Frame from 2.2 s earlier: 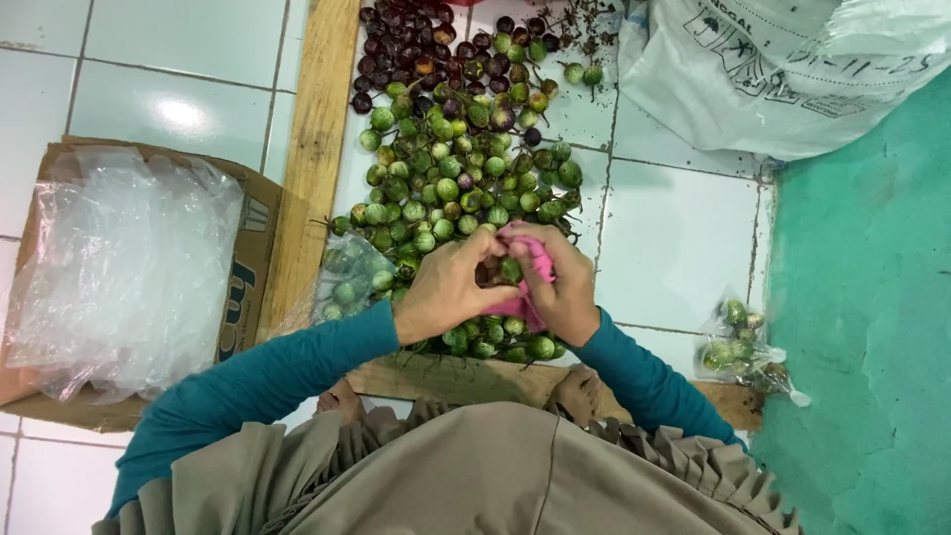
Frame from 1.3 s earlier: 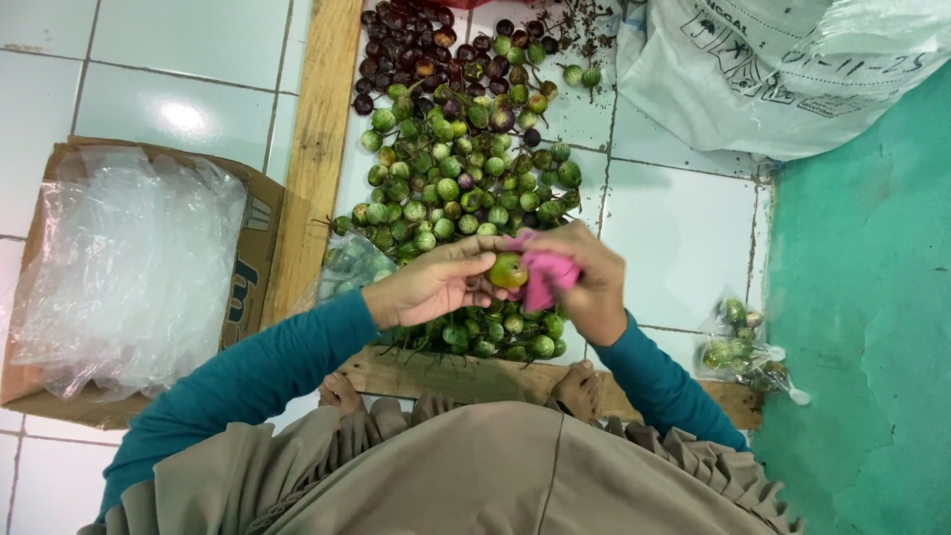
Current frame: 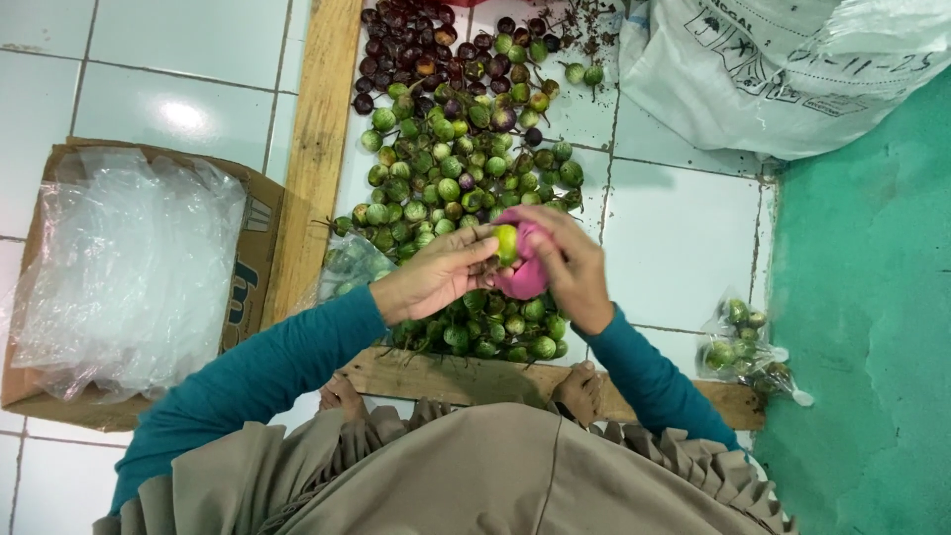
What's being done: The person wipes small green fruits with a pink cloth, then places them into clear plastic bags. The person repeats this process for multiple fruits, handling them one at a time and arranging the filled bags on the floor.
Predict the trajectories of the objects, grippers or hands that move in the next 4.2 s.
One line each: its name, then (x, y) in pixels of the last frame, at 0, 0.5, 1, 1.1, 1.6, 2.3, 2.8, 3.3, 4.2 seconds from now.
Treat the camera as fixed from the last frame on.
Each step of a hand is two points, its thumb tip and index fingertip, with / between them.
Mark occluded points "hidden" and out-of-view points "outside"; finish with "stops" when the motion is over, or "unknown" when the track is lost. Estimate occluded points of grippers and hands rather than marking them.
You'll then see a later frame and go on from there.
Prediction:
pink cloth: (525, 260) (523, 275) (508, 246) (506, 261) (457, 324) (264, 425) stops
yellow-green round fruit: (504, 244) (508, 253) (502, 271) (501, 274) (477, 283) (372, 292) (340, 303) (330, 315) (320, 301)
small clear plastic bag: (345, 272) (345, 272) (345, 272) (345, 272) (345, 272) (345, 272) (353, 286) (376, 267) (358, 279)
left hand: (493, 241)/(508, 231) (497, 253)/(504, 238) (501, 248)/(502, 248) (506, 259)/(507, 258) (479, 272)/(477, 270) (370, 287)/(366, 281) (291, 344)/(282, 312) (303, 321)/(298, 294) (305, 315)/(311, 288)
right hand: (531, 235)/(517, 208) (528, 233)/(511, 216) (500, 269)/(515, 224) (517, 250)/(530, 209) (478, 262)/(479, 229) (374, 272)/(371, 267) (338, 278)/(337, 278) (327, 286)/(327, 292) (323, 272)/(318, 287)

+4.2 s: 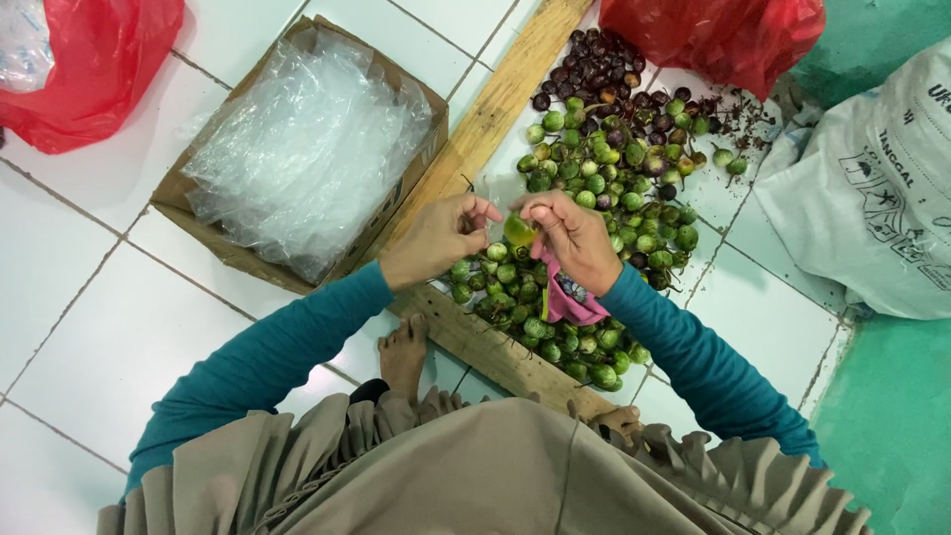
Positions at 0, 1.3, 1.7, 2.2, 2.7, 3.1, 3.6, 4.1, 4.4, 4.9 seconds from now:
pink cloth: (572, 294) (572, 294) (572, 294) (572, 294) (572, 294) (572, 294) (572, 294) (572, 294) (572, 294) (577, 267)
yellow-green round fruit: (519, 229) (498, 212) hidden hidden hidden hidden hidden hidden (440, 234) (439, 224)
small clear plastic bag: (492, 238) (487, 227) (476, 207) (470, 205) (471, 209) (478, 223) (478, 213) (464, 231) (422, 193) (426, 190)
left hand: (481, 237)/(496, 219) (476, 216)/(498, 185) (454, 200)/(466, 166) (450, 202)/(468, 169) (453, 206)/(478, 180) (454, 203)/(473, 184) (472, 213)/(473, 218) (455, 227)/(459, 223) (383, 175)/(393, 168) (458, 153)/(481, 123)
right hand: (539, 206)/(522, 217) (496, 200)/(505, 185) (480, 183)/(473, 166) (475, 233)/(477, 215) (486, 233)/(497, 227) (493, 228)/(505, 223) (482, 223)/(491, 224) (473, 217)/(473, 210) (503, 203)/(496, 185) (548, 303)/(552, 252)

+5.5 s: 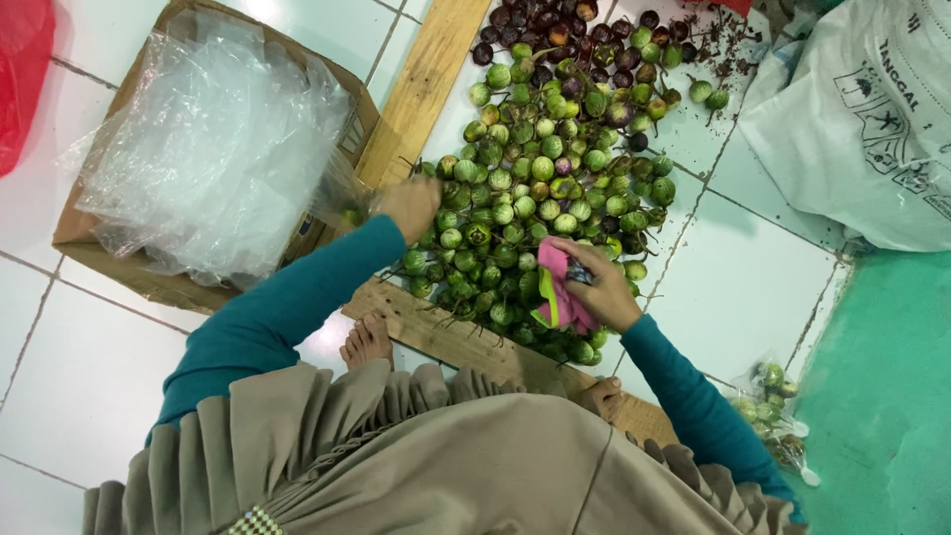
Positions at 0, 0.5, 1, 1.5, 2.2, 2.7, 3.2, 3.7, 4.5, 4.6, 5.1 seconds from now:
pink cloth: (562, 287) (566, 289) (564, 280) (515, 279) (543, 267) (565, 290) (548, 290) (553, 296) (619, 271) (632, 271) (569, 287)
green and white round fruit: hidden hidden (451, 214) hidden hidden (536, 262) hidden hidden (537, 262) (531, 257) (536, 268)
left hand: (420, 205)/(421, 199) (406, 187)/(423, 158) (454, 226)/(453, 213) (503, 277)/(533, 216) (519, 282)/(538, 269) (529, 271)/(545, 261) (520, 278)/(546, 267) (535, 284)/(541, 279) (537, 275)/(537, 254) (532, 271)/(529, 250) (536, 278)/(536, 264)
right hand: (569, 289)/(555, 246) (564, 292)/(562, 245) (573, 264)/(567, 228) (519, 285)/(507, 269) (534, 291)/(534, 242) (585, 268)/(581, 250) (554, 290)/(557, 260) (538, 305)/(548, 259) (633, 234)/(653, 251) (630, 253)/(646, 246) (566, 272)/(566, 249)

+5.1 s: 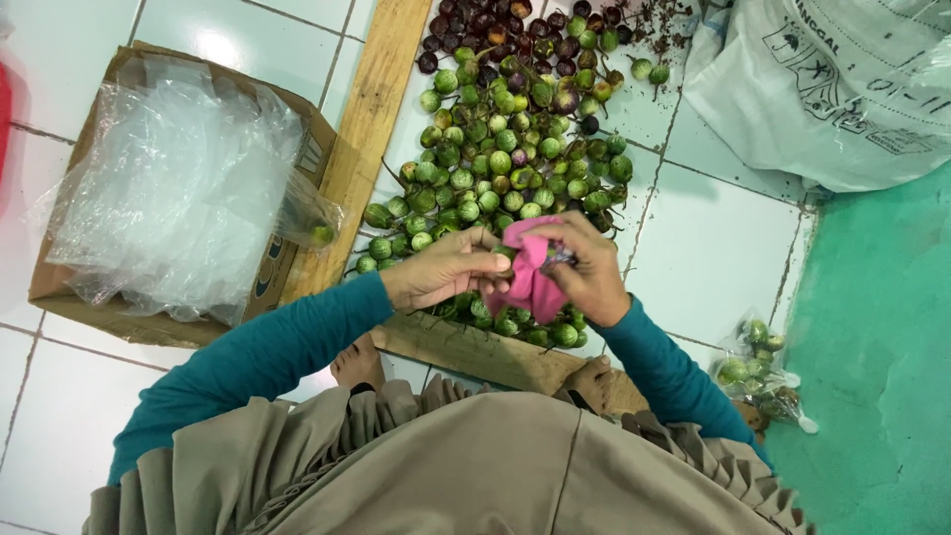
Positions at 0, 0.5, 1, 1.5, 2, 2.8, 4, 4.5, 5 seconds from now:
pink cloth: (532, 267) (511, 250) (565, 244) (555, 224) (542, 237) (552, 239) (537, 227) (517, 229) (426, 232)
green and white round fruit: (502, 257) (499, 256) (497, 254) (497, 255) (488, 237) (489, 230) (501, 242) (486, 210) (369, 188)
left hand: (503, 266)/(503, 253) (500, 273)/(500, 249) (493, 265)/(514, 243) (490, 262)/(519, 248) (488, 253)/(502, 222) (505, 258)/(500, 210) (497, 245)/(505, 232) (472, 211)/(490, 217) (351, 179)/(385, 193)
right hand: (532, 257)/(528, 234) (520, 276)/(501, 254) (580, 257)/(550, 231) (566, 242)/(541, 226) (557, 249)/(535, 230) (557, 239)/(547, 216) (550, 246)/(527, 227) (527, 241)/(510, 215) (370, 183)/(347, 170)

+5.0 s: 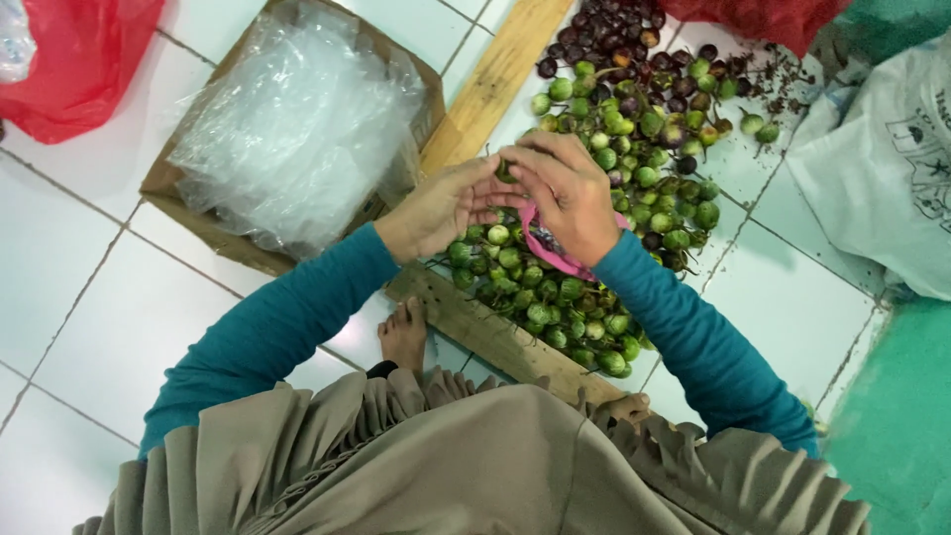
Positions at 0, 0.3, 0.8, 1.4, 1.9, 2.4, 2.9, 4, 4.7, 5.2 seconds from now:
pink cloth: (562, 242) (562, 242) (562, 242) (562, 242) (562, 242) (565, 231) (578, 233) (652, 241) (693, 217) (611, 237)
yellow-green round fruit: (409, 205) (409, 205) (402, 203) hidden hidden (421, 172) stops
small clear plastic bag: (401, 171) (401, 157) (403, 153) (403, 171) (403, 154) (419, 143) (451, 114) stops
green and white round fruit: (507, 171) (448, 140) (386, 117) (409, 156) (425, 185) (438, 155) stops
dark green round fruit: hidden hidden hidden hidden hidden hidden hidden (532, 223) (593, 243) hidden
left hand: (498, 159)/(518, 180) (374, 119)/(383, 94) (368, 151)/(364, 146) (382, 159)/(376, 157) (369, 150)/(364, 149) (386, 128)/(388, 112) (376, 75)/(364, 90) (531, 238)/(531, 199) (593, 255)/(593, 219) (578, 211)/(596, 223)
right hand: (517, 166)/(502, 148) (454, 128)/(449, 133) (385, 96)/(379, 100) (393, 137)/(395, 133) (403, 128)/(390, 107) (540, 243)/(543, 212) (586, 240)/(583, 239) (664, 227)/(652, 232) (695, 180)/(686, 188) (608, 245)/(609, 221)

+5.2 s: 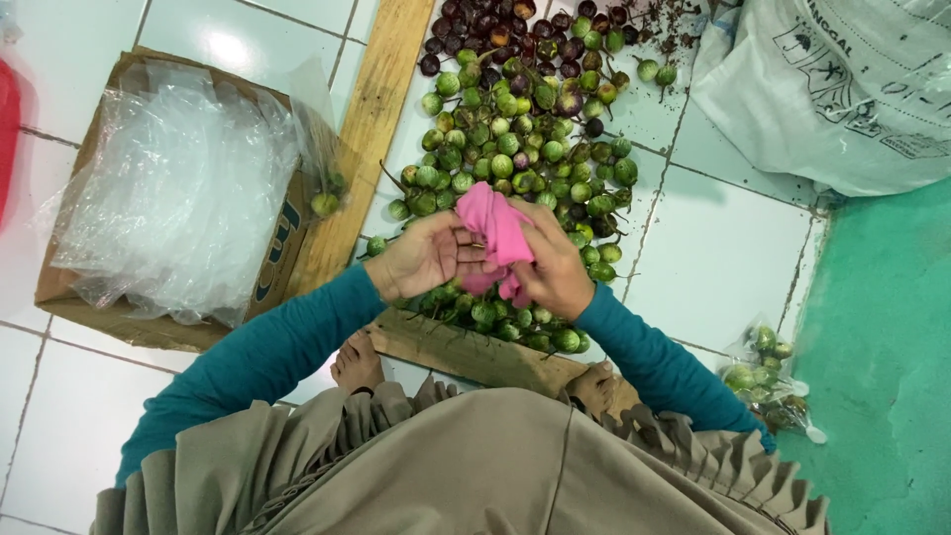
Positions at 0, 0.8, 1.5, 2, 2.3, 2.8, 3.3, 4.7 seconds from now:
pink cloth: (495, 241) (496, 243) (506, 221) (553, 227) (511, 236) (531, 247) (538, 247) (524, 203)
dark green round fruit: hidden hidden hidden (511, 228) (511, 233) (510, 241) (508, 223) (414, 207)
left hand: (467, 217)/(488, 223) (481, 242)/(499, 256) (492, 240)/(505, 257) (503, 247)/(505, 271) (503, 254)/(500, 279) (520, 259)/(506, 227) (503, 242)/(487, 226) (434, 218)/(423, 191)
right hand: (503, 244)/(496, 220) (495, 262)/(499, 230) (482, 264)/(488, 232) (571, 184)/(548, 194) (506, 241)/(512, 239) (530, 202)/(521, 200) (534, 188)/(514, 206) (421, 198)/(418, 182)

